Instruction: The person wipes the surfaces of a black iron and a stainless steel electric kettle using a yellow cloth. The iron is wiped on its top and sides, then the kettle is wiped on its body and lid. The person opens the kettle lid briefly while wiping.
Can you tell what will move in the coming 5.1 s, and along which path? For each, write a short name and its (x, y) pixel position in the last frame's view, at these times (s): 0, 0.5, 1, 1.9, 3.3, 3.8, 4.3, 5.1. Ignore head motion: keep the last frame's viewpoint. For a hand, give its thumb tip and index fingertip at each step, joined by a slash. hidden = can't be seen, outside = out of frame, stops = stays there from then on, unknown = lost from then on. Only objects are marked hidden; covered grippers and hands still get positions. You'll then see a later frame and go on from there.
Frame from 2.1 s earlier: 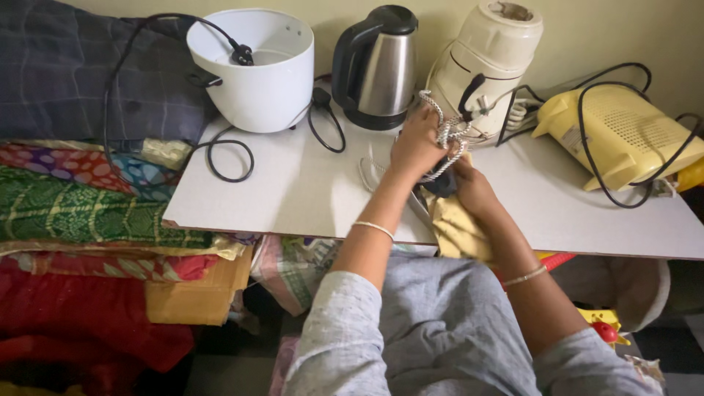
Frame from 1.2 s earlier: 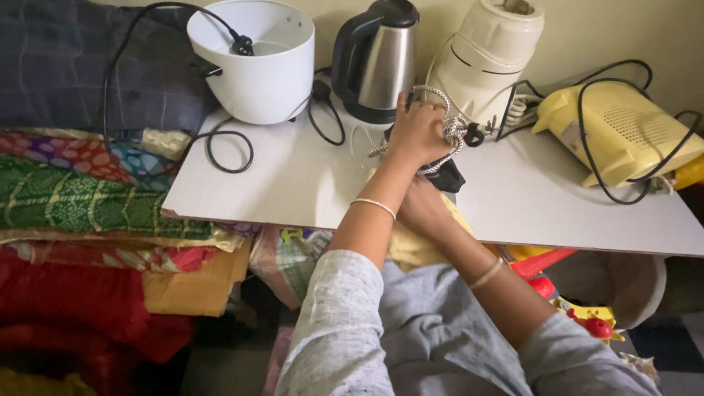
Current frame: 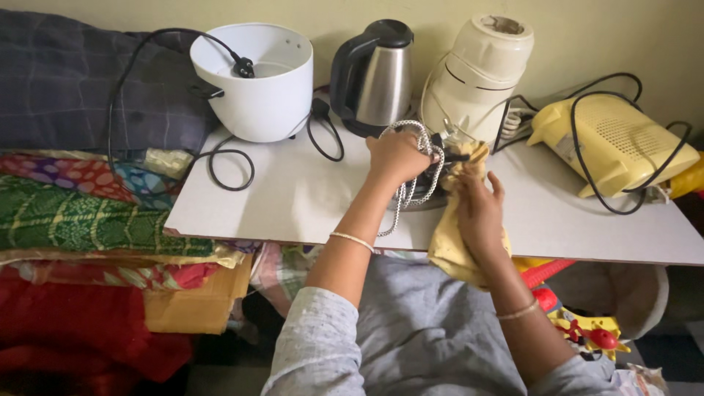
black iron with braided cord: (429, 181) (433, 169) (436, 173) (433, 177) (436, 165) (434, 160) (436, 169) (413, 168)
yellow cloth: (460, 220) (454, 236) (453, 240) (502, 190) (430, 203) (428, 210) (485, 230) (438, 161)
left hand: (438, 155)/(418, 148) (428, 158)/(417, 156) (423, 159)/(415, 156) (405, 143)/(412, 141) (411, 143)/(407, 136) (412, 143)/(404, 138) (411, 147)/(397, 134) (405, 142)/(398, 137)
right hand: (462, 190)/(460, 177) (436, 183)/(453, 164) (441, 187)/(465, 170) (530, 163)/(525, 162) (408, 216)/(418, 202) (410, 194)/(422, 174) (494, 209)/(481, 198) (444, 128)/(448, 133)

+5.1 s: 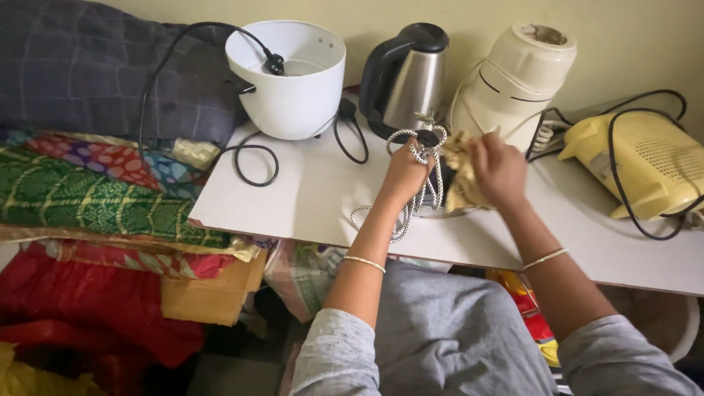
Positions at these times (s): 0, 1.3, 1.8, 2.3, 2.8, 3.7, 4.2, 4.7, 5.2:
black iron with braided cord: (438, 181) (456, 178) (461, 175) (455, 182) (434, 179) (401, 179) (428, 208) (429, 206) (419, 210)
yellow cloth: (464, 176) (506, 193) (423, 220) (492, 205) (493, 225) (493, 238) (466, 243) (479, 205) (460, 215)
left hand: (432, 155)/(425, 148) (452, 175)/(434, 153) (447, 176)/(435, 155) (448, 179)/(439, 154) (475, 158)/(474, 161) (437, 161)/(399, 126) (455, 185)/(459, 133) (454, 181)/(460, 145) (460, 169)/(456, 133)
right hand: (473, 142)/(477, 148) (497, 198)/(518, 170) (413, 224)/(407, 209) (494, 205)/(491, 185) (439, 233)/(438, 218) (437, 260)/(432, 240) (452, 247)/(452, 218) (462, 194)/(459, 169) (438, 202)/(439, 196)

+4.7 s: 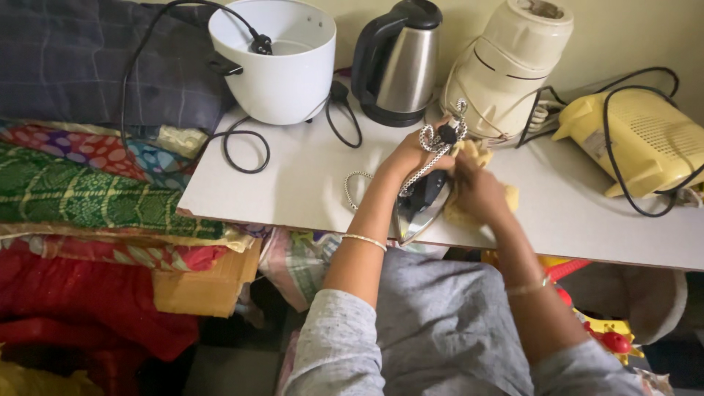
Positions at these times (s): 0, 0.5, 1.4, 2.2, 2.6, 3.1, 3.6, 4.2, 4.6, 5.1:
black iron with braided cord: (425, 191) (415, 195) (424, 197) (427, 199) (423, 197) (424, 184) (405, 192) (419, 190) (418, 180) (423, 177)
yellow cloth: (475, 189) (456, 200) (465, 181) (470, 191) (454, 222) (452, 216) (441, 194) (451, 169) (450, 216) (449, 178)
left hand: (450, 165)/(455, 127) (457, 152)/(452, 115) (458, 146)/(443, 143) (458, 145)/(444, 143) (459, 148)/(441, 152) (453, 135)/(438, 136) (389, 139)/(404, 137) (417, 169)/(406, 162) (417, 166)/(401, 162) (417, 163)/(395, 169)
right hand: (458, 178)/(454, 153) (434, 187)/(435, 181) (458, 151)/(464, 144) (456, 166)/(459, 154) (450, 194)/(455, 173) (441, 201)/(449, 185) (421, 217)/(415, 200) (460, 146)/(452, 127) (440, 186)/(449, 161) (453, 145)/(451, 138)

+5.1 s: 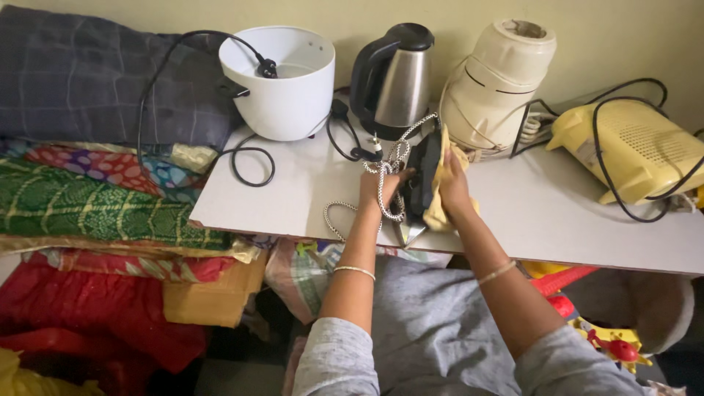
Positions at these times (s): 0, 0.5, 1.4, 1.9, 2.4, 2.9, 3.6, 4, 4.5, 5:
black iron with braided cord: (420, 185) (423, 181) (373, 177) (248, 183) (199, 198) (313, 195) (486, 129) (499, 115) (510, 132) (472, 111)
yellow cloth: (444, 185) (448, 203) (471, 224) (475, 201) (470, 200) (496, 195) (473, 240) (542, 135) (584, 119) (504, 221)
left hand: (414, 172)/(393, 178) (419, 169)/(399, 171) (384, 160)/(387, 142) (251, 163)/(243, 149) (201, 176)/(194, 171) (319, 163)/(315, 158) (459, 143)/(457, 127) (484, 133)/(486, 129) (481, 128)/(487, 110) (473, 119)/(475, 128)
right hand: (446, 153)/(446, 148) (451, 163)/(434, 162) (487, 201)/(475, 193) (487, 167)/(480, 164) (479, 173)/(474, 164) (487, 145)/(478, 135) (495, 184)/(474, 163) (553, 107)/(584, 55) (555, 78)/(532, 54) (500, 178)/(502, 157)

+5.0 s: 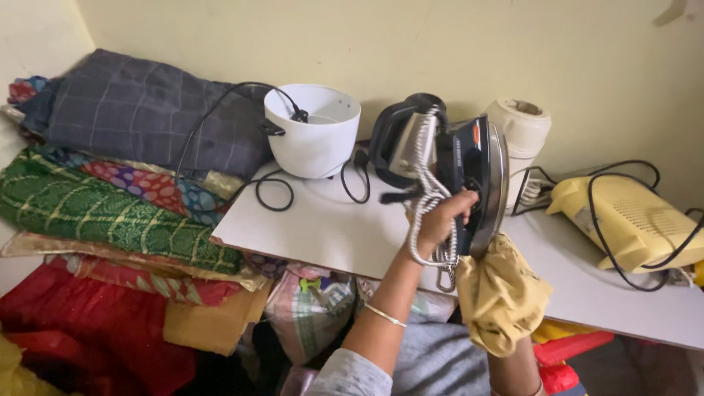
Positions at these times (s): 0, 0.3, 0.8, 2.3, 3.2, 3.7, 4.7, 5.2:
black iron with braided cord: (471, 187) (474, 194) (477, 218) (435, 254) (450, 260) (465, 266) stops
yellow cloth: (500, 293) (475, 291) (509, 246) (451, 346) (460, 228) (417, 254) (414, 256) (454, 177)
left hand: (472, 194)/(474, 203) (502, 212)/(501, 217) (503, 245)/(500, 232) (463, 213)/(442, 207) (395, 256)/(393, 238) (417, 274)/(401, 258) (343, 237)/(357, 247) (321, 247)/(338, 251)
right hand: (496, 250)/(499, 231) (470, 249)/(508, 235) (533, 178)/(514, 171) (462, 311)/(455, 315) (482, 256)/(498, 237) (425, 256)/(434, 248) (405, 261)/(417, 237) (462, 153)/(461, 158)

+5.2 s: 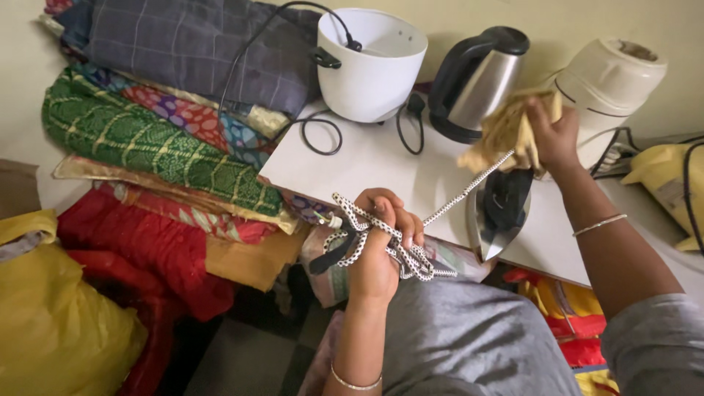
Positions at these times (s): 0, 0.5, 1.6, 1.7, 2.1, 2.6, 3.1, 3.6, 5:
yellow cloth: (515, 132) (592, 229) (616, 274) (614, 274) outside (682, 314) (695, 346) (659, 312) (689, 265)
left hand: (379, 201)/(397, 207) (464, 295)/(446, 263) (642, 191)/(622, 220) (644, 172)/(640, 193) (531, 107)/(542, 121) (673, 288)/(636, 272) (618, 244)/(562, 231) (614, 257)/(621, 219) (673, 232)/(660, 212)
right hand: (531, 104)/(526, 111) (646, 198)/(625, 189) (659, 233)/(626, 218) (640, 236)/(618, 220) outside (699, 298)/(676, 271) outside/(695, 289) (670, 287)/(653, 268) outside

